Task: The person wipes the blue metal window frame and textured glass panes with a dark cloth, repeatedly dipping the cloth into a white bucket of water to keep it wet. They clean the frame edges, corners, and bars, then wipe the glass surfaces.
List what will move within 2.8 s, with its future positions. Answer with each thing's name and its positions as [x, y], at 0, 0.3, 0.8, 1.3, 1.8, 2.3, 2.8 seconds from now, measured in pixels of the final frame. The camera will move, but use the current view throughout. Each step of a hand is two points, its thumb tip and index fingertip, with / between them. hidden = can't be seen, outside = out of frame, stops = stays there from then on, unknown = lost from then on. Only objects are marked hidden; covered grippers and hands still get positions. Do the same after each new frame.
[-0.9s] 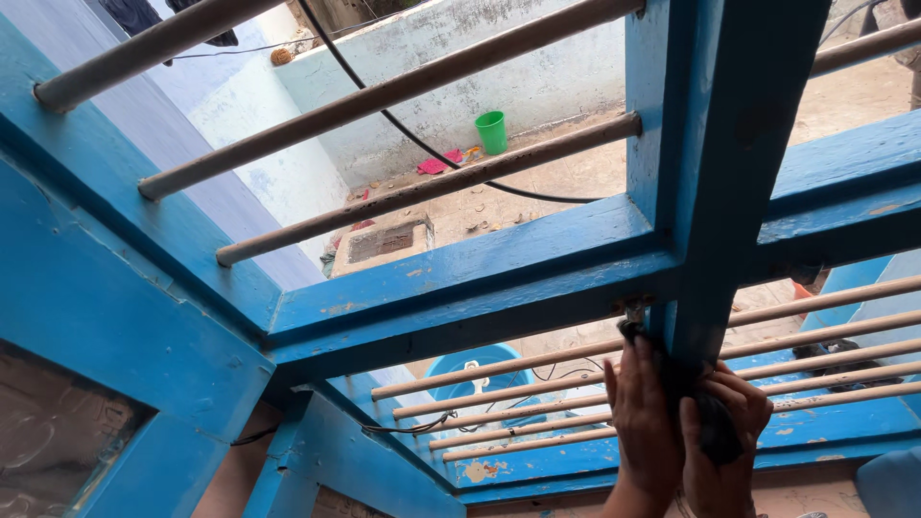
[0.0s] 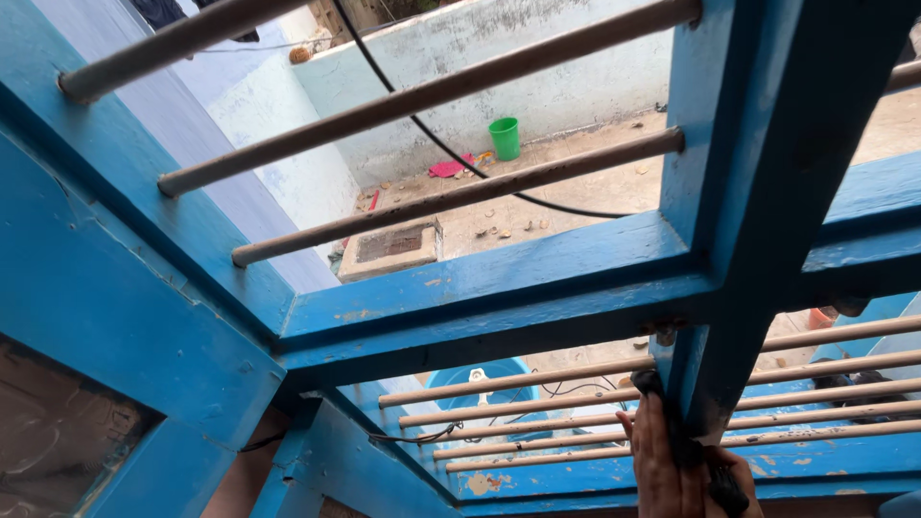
dark cloth: [698, 455] [691, 452] [698, 479] [671, 490] [674, 495] outside outside
left hand: [688, 450]/[648, 397] [653, 399]/[644, 360] [695, 469]/[651, 419] [648, 412]/[647, 391] [669, 481]/[647, 438] [653, 481]/[634, 435] [642, 457]/[647, 447]
right hand: [664, 431]/[677, 413] [685, 448]/[690, 435] [715, 485]/[682, 468] [687, 481]/[669, 456] [685, 479]/[668, 489] [669, 487]/[660, 511] [659, 482]/[650, 513]

